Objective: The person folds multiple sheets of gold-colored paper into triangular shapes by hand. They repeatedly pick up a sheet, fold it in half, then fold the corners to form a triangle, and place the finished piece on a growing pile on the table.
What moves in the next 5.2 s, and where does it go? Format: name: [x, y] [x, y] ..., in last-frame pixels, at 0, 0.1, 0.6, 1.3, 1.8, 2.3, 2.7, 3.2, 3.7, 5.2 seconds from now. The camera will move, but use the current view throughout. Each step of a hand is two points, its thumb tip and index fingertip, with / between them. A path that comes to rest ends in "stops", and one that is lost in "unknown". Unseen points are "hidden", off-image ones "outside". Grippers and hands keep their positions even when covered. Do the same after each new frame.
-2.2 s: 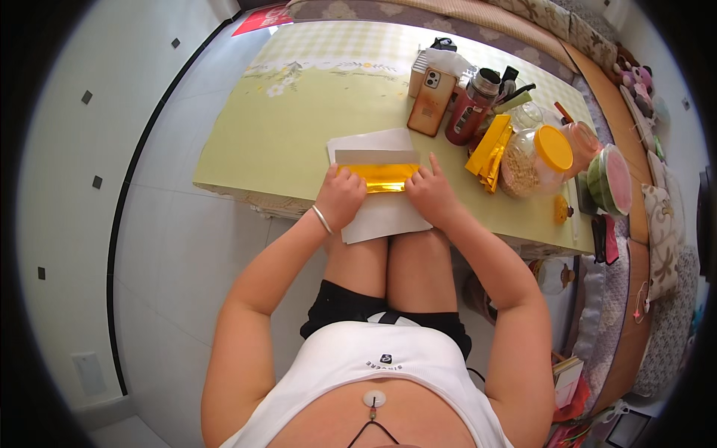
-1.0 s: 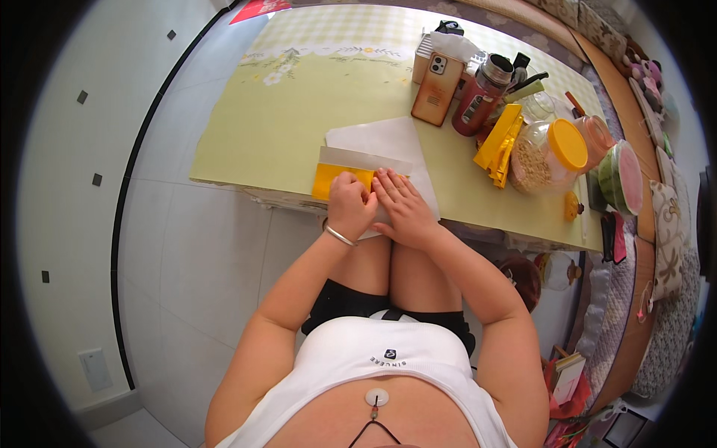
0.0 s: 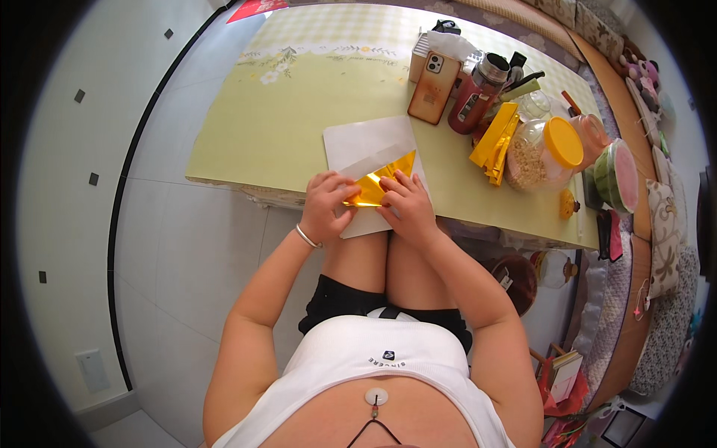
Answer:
gold foil paper sheet: [376, 183] [373, 184] [373, 182] [374, 182] [372, 181] [377, 181] [377, 182] [383, 191] [378, 189] [361, 155]
left hand: [348, 208]/[360, 186] [347, 208]/[362, 181] [343, 205]/[350, 197] [348, 192]/[340, 192] [352, 210]/[348, 199] [358, 186]/[346, 170] [358, 185]/[343, 171] [369, 195]/[368, 176] [343, 208]/[343, 191] [321, 172]/[320, 167]
right hand: [380, 209]/[385, 200] [378, 210]/[380, 200] [377, 210]/[380, 206] [376, 201]/[367, 182] [377, 199]/[367, 180] [390, 159]/[370, 133] [389, 165]/[373, 150] [388, 193]/[377, 170] [408, 187]/[402, 159] [403, 162]/[402, 157]

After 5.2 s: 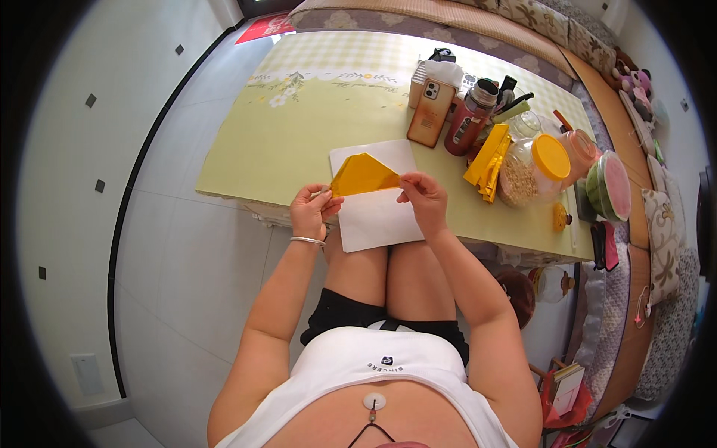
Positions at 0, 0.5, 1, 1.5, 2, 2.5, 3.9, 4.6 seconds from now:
gold foil paper sheet: [364, 176] [362, 178] [364, 181] [366, 189] [378, 200] [426, 196] [470, 151] [452, 181]
left hand: [326, 191]/[326, 186] [319, 192]/[320, 183] [321, 192]/[318, 187] [327, 194]/[328, 190] [340, 207]/[340, 202] [392, 200]/[394, 195] [397, 234]/[395, 200] [389, 191]/[408, 182]
right hand: [403, 182]/[401, 178] [408, 185]/[403, 184] [407, 196]/[405, 193] [408, 203]/[406, 198] [415, 208]/[411, 207] [462, 192]/[464, 184] [491, 132]/[489, 131] [476, 199]/[473, 184]

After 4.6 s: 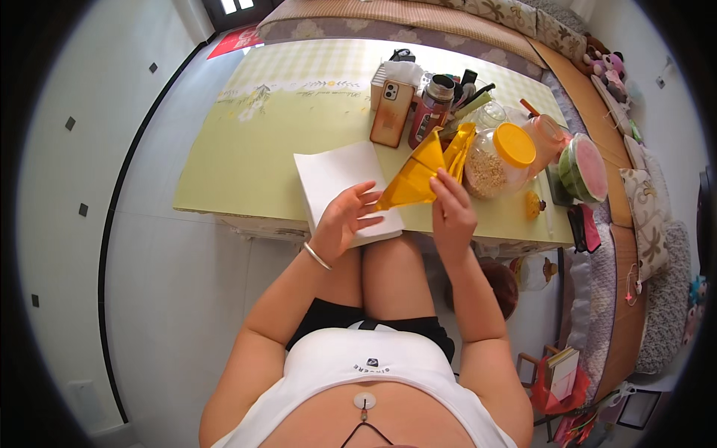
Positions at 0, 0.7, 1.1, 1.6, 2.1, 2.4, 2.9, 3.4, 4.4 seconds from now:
gold foil paper sheet: [414, 178] [365, 201] [359, 204] [356, 210] [363, 208] [366, 206] [364, 206] [362, 213] [454, 143]
stack of white-backed paper sheets: [344, 187] [344, 187] [344, 187] [344, 187] [344, 187] [344, 187] [344, 187] [344, 187] [357, 198]
left hand: [352, 193]/[372, 183] [349, 204]/[353, 192] [335, 208]/[335, 200] [331, 220]/[336, 210] [374, 240]/[357, 196] unknown
right hand: [440, 194]/[435, 178] [379, 186]/[379, 184] [371, 202]/[385, 184] [370, 210]/[365, 188] [373, 209]/[372, 185] [374, 209]/[374, 183] [374, 200]/[373, 184] [374, 203]/[373, 195] [447, 155]/[453, 150]

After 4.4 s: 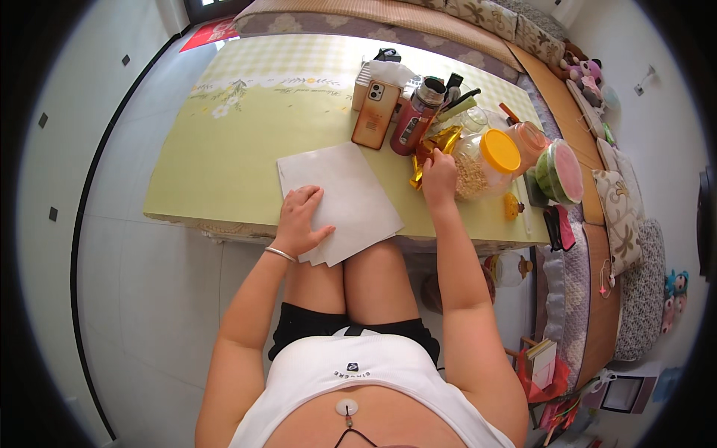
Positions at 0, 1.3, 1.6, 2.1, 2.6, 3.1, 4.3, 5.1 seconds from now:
gold foil paper sheet: [435, 146] [426, 163] [427, 161] [426, 160] [430, 189] [422, 215] [377, 213] [366, 214]
stack of white-backed paper sheets: [339, 203] [330, 192] stops
left hand: [329, 226]/[320, 191] [393, 174]/[389, 157] [402, 164]/[398, 159] [408, 163]/[398, 158] [407, 170]/[391, 153] [421, 185]/[425, 169] [361, 191]/[378, 178] [371, 222]/[360, 186]
right hand: [427, 157]/[433, 153] [417, 179]/[418, 180] [411, 176]/[413, 178] [402, 178]/[402, 182] [428, 210]/[426, 208] [447, 248]/[443, 244] [407, 230]/[403, 218] [396, 203]/[397, 193]

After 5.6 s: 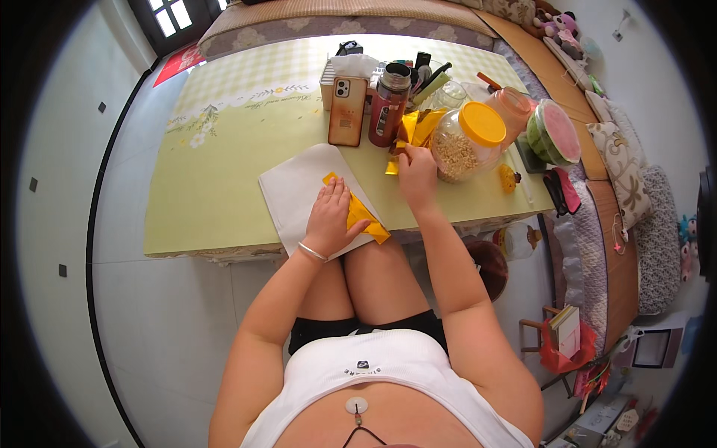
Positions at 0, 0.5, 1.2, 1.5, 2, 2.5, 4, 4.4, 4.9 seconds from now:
bundle of folded gold papers: [413, 134] [416, 142] [415, 146] [412, 145] [406, 147] [414, 144] [414, 141] [415, 137] [407, 152]
left hand: [365, 220]/[346, 187] [366, 221]/[346, 188] [366, 220]/[346, 186] [364, 220]/[345, 186] [363, 212]/[360, 166] [382, 176]/[396, 140] [397, 145]/[391, 142] [398, 148]/[392, 143] [365, 182]/[363, 171]
right hand: [402, 155]/[405, 147] [407, 161]/[411, 151] [419, 172]/[433, 164] [420, 170]/[430, 173] [420, 160]/[420, 168] [423, 163]/[423, 163] [427, 146]/[419, 146] [412, 133]/[407, 142] [398, 161]/[402, 157]

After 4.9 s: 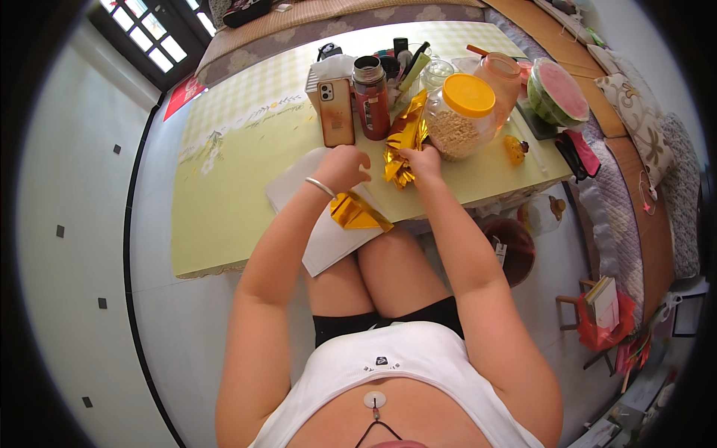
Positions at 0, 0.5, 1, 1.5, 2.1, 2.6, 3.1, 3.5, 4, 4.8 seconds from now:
gold foil paper sheet: [357, 213] [356, 219] [349, 216] [356, 214] [339, 211] hidden hidden hidden hidden hidden
bundle of folded gold papers: [406, 140] [400, 181] [377, 174] [345, 155] [330, 189] [340, 183] [320, 186] [336, 202] [348, 192] [348, 202]
left hand: [367, 177]/[364, 167] [346, 203]/[343, 192] [335, 209]/[327, 196] [335, 212]/[334, 208] [320, 191]/[316, 158] [332, 198]/[327, 180] [325, 188]/[318, 172] [349, 196]/[346, 173] [304, 217]/[309, 202] [348, 215]/[346, 195]
right hand: [400, 150]/[405, 146] [414, 203]/[411, 188] [393, 195]/[393, 179] [380, 172]/[379, 159] [356, 198]/[347, 182] [393, 143]/[388, 142] [382, 146]/[377, 141] [333, 186]/[329, 178] [353, 178]/[347, 170] [347, 204]/[345, 189]

